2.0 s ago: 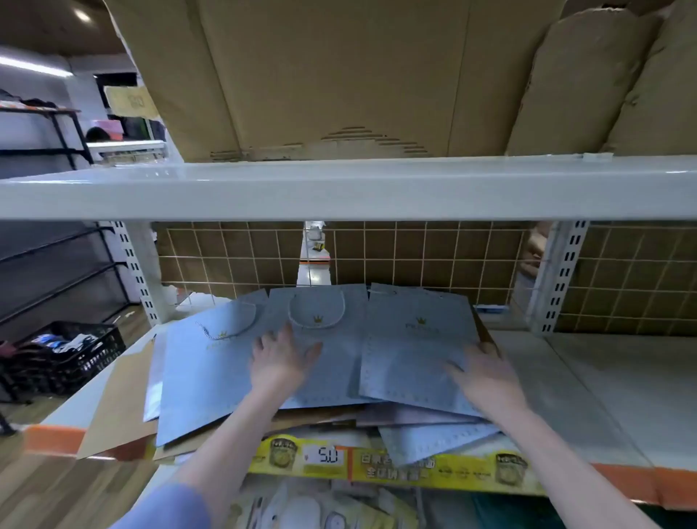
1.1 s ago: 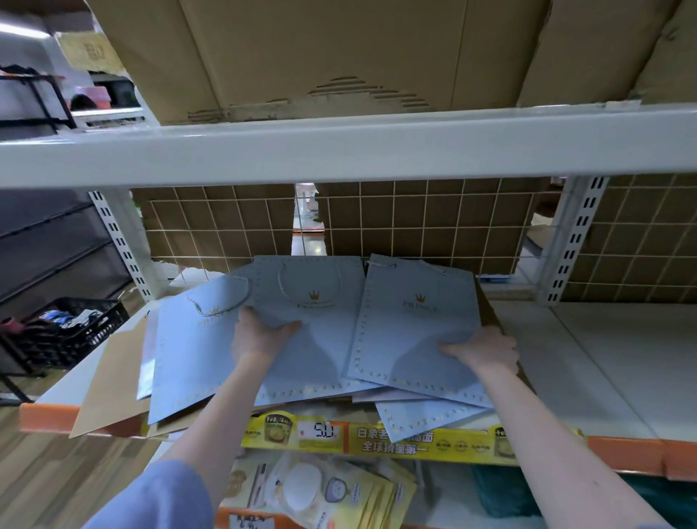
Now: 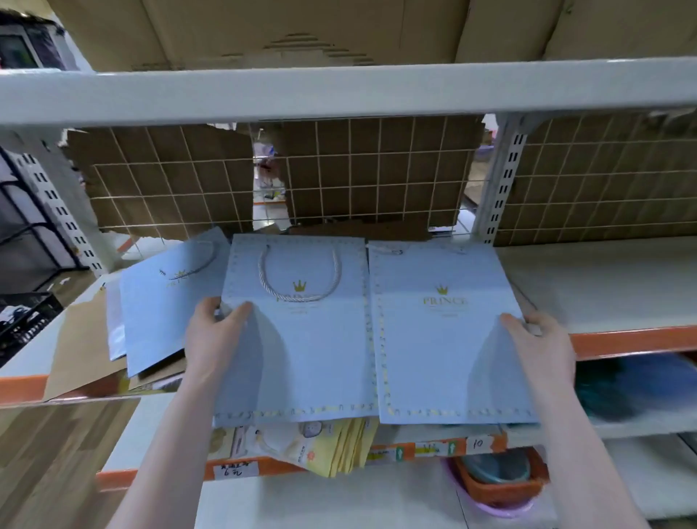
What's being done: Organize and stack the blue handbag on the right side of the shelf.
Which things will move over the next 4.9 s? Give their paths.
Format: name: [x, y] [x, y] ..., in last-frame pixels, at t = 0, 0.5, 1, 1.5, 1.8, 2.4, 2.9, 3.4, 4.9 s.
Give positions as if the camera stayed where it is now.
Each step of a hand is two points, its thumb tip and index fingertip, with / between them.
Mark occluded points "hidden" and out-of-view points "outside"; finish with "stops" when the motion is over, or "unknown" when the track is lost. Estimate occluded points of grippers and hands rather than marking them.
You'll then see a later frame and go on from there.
blue paper gift bag: [296, 327] [550, 340] outside outside outside outside outside outside outside
blue paper gift bag: [449, 330] outside outside outside outside outside outside outside hidden
left hand: [248, 301]/[238, 304] [474, 305]/[455, 311] [649, 278]/[628, 284] outside/[680, 249] outside outside outside outside outside
right hand: [507, 313]/[516, 320] outside outside outside outside outside outside outside outside

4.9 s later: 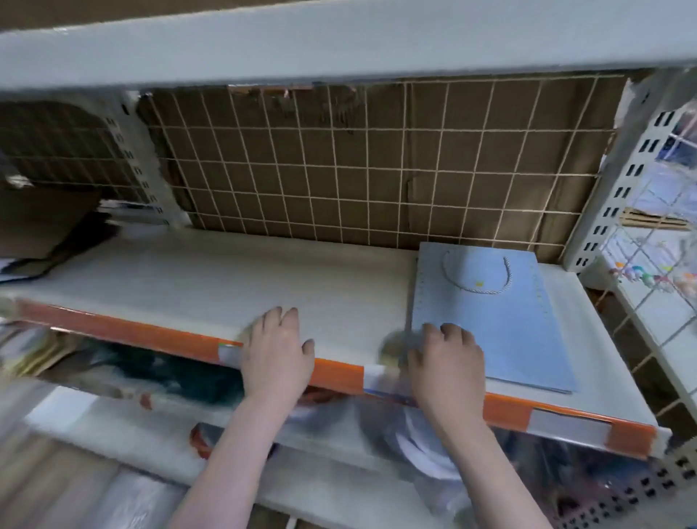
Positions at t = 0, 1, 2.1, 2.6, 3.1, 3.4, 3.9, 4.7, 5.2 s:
plain brown paper bag: [12, 225] [12, 225] [12, 225] [12, 225] [12, 225] [12, 225] [29, 231] [54, 245] [51, 249]
left hand: [308, 332]/[291, 302] outside outside outside outside outside outside outside outside
right hand: [422, 362]/[428, 366] [50, 274]/[69, 262] outside outside [3, 239]/[26, 233] [12, 238]/[57, 230] [16, 242]/[58, 233] [30, 240]/[56, 244] [10, 237]/[38, 236]

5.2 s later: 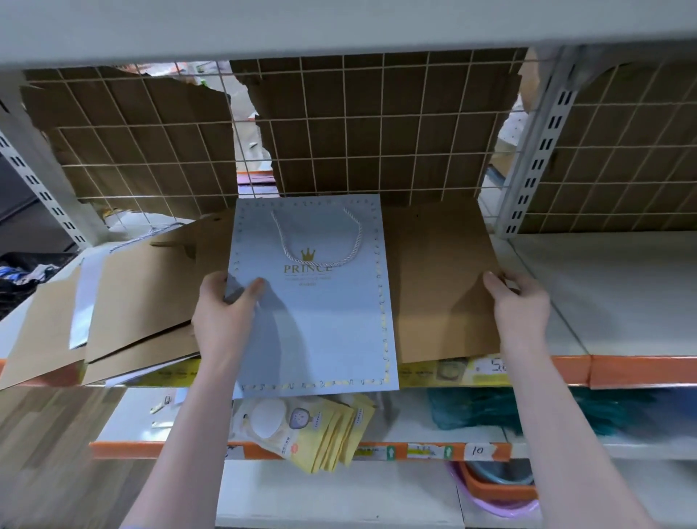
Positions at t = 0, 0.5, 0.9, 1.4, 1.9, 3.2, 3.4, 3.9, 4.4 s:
blue paper gift bag: [313, 294] [351, 358] [465, 385] outside outside outside outside outside outside
plain brown paper bag: [438, 281] [498, 354] [593, 379] outside outside [611, 293] stops
left hand: [263, 279]/[238, 273] [295, 329]/[277, 324] [393, 344]/[366, 334] outside/[678, 330] outside outside outside outside outside
right hand: [490, 271]/[499, 265] [563, 359]/[568, 356] outside outside outside outside outside outside outside

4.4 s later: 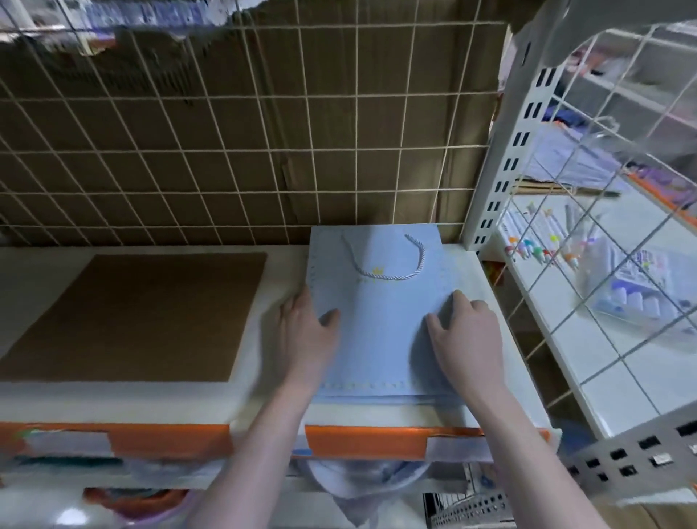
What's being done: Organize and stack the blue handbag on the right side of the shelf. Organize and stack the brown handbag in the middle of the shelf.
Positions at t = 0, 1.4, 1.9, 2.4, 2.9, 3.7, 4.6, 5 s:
blue paper gift bag: [381, 309] [241, 313] stops
left hand: [332, 310]/[320, 284] outside outside outside outside outside outside outside
right hand: [435, 308]/[451, 315] outside outside outside outside outside outside outside

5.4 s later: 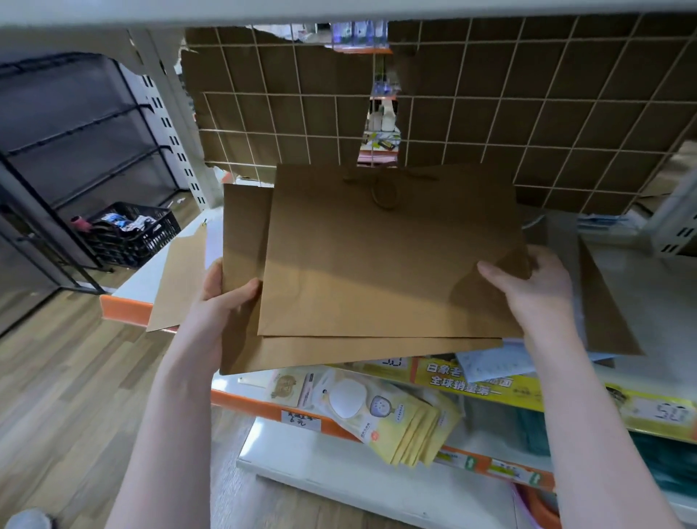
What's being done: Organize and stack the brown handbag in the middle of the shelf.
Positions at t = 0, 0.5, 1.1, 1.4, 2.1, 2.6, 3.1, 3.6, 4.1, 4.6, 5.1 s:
plain brown paper bag: [245, 267] [352, 303] [469, 373] [665, 405] outside outside outside hidden hidden hidden hidden
brown paper bag with cord handle: [390, 253] [484, 305] [636, 408] outside outside outside outside outside outside outside outside
left hand: [261, 282]/[254, 256] [363, 320]/[371, 299] [480, 390]/[493, 364] [674, 425]/[695, 402] outside outside outside outside outside outside outside
right hand: [478, 262]/[505, 246] [629, 319]/[666, 325] outside outside outside outside outside outside outside outside outside

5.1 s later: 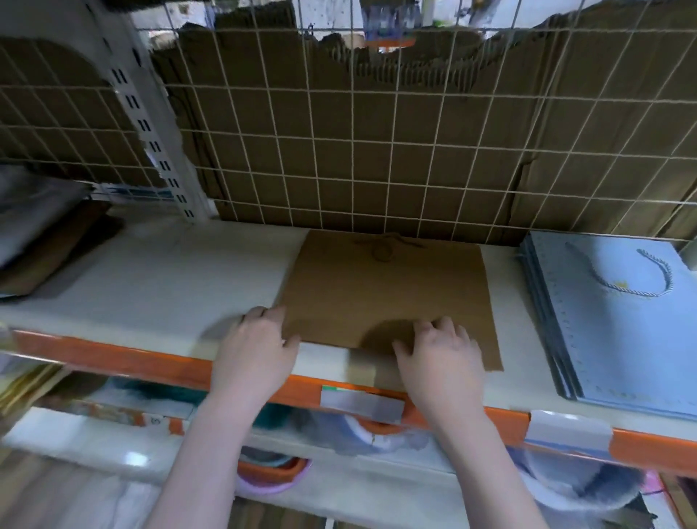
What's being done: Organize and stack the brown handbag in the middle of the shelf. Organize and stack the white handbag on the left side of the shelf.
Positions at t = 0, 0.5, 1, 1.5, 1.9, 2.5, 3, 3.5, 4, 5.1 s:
translucent white gift bag: outside outside outside outside outside outside outside [34, 230] [180, 254] [201, 261]
translucent white gift bag: outside outside outside outside outside [7, 235] [11, 245] [132, 270] [271, 282] [224, 256]
left hand: [295, 325]/[286, 305] [22, 383]/[19, 362] outside outside outside outside outside outside [126, 249]/[128, 246] [153, 243]/[165, 246]
right hand: [396, 329]/[413, 325] [162, 357]/[192, 346] outside/[16, 306] outside/[17, 237] outside/[40, 222] [6, 257]/[41, 239] [26, 256]/[48, 254] [163, 273]/[190, 268] [327, 287]/[342, 285] [273, 244]/[281, 250]

